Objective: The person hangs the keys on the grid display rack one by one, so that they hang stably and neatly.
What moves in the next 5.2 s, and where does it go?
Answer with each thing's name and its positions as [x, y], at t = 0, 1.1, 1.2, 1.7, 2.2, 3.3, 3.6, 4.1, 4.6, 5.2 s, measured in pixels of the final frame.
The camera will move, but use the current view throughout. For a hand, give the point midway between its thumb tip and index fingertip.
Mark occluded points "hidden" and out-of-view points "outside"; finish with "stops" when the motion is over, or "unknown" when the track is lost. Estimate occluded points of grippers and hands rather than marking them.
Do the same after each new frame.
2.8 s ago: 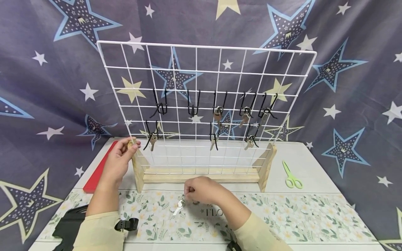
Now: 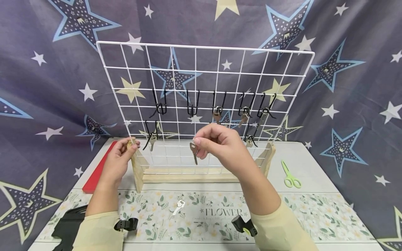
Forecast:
metal key on a ring: [194, 152] [188, 132] [188, 131] [189, 126] [189, 123] [189, 120] [190, 119] [191, 117] stops
right hand: [191, 142] [191, 125] [191, 123] [190, 119] [188, 121] [189, 115] [190, 113] [190, 111] [188, 119] [195, 132]

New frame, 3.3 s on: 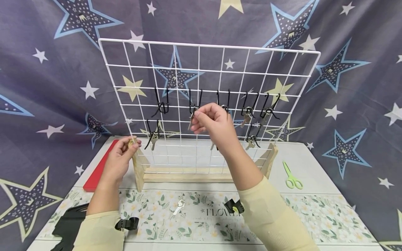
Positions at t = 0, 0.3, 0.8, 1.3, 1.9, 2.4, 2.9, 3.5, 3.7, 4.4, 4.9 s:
right hand: [191, 114] [192, 113] [192, 110] [190, 119] [197, 132] [209, 144] [207, 159] [195, 175] [190, 181] [175, 198] [172, 202]

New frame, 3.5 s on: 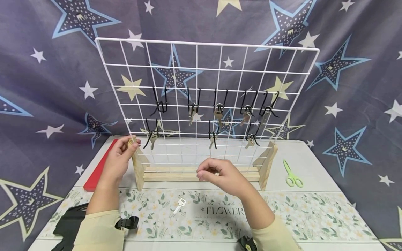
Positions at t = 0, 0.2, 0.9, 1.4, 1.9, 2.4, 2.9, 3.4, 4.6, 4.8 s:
metal key on a ring: [180, 205] [180, 205] [180, 205] [178, 208] [177, 209] [178, 208] [179, 209] [181, 208] [182, 199] [181, 196]
right hand: [194, 174] [189, 180] [175, 197] [172, 201] [176, 204] [179, 205] [178, 202] [178, 203] [180, 190] [178, 188]

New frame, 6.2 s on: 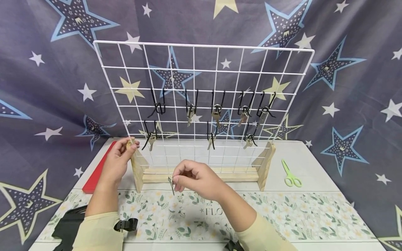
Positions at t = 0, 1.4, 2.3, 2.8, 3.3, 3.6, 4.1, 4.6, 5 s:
metal key on a ring: [171, 185] [158, 153] [149, 139] [147, 129] [149, 125] [150, 123] [154, 118] [158, 113] [158, 113]
right hand: [171, 179] [160, 145] [152, 129] [150, 122] [152, 118] [153, 115] [155, 111] [156, 108] [158, 109]

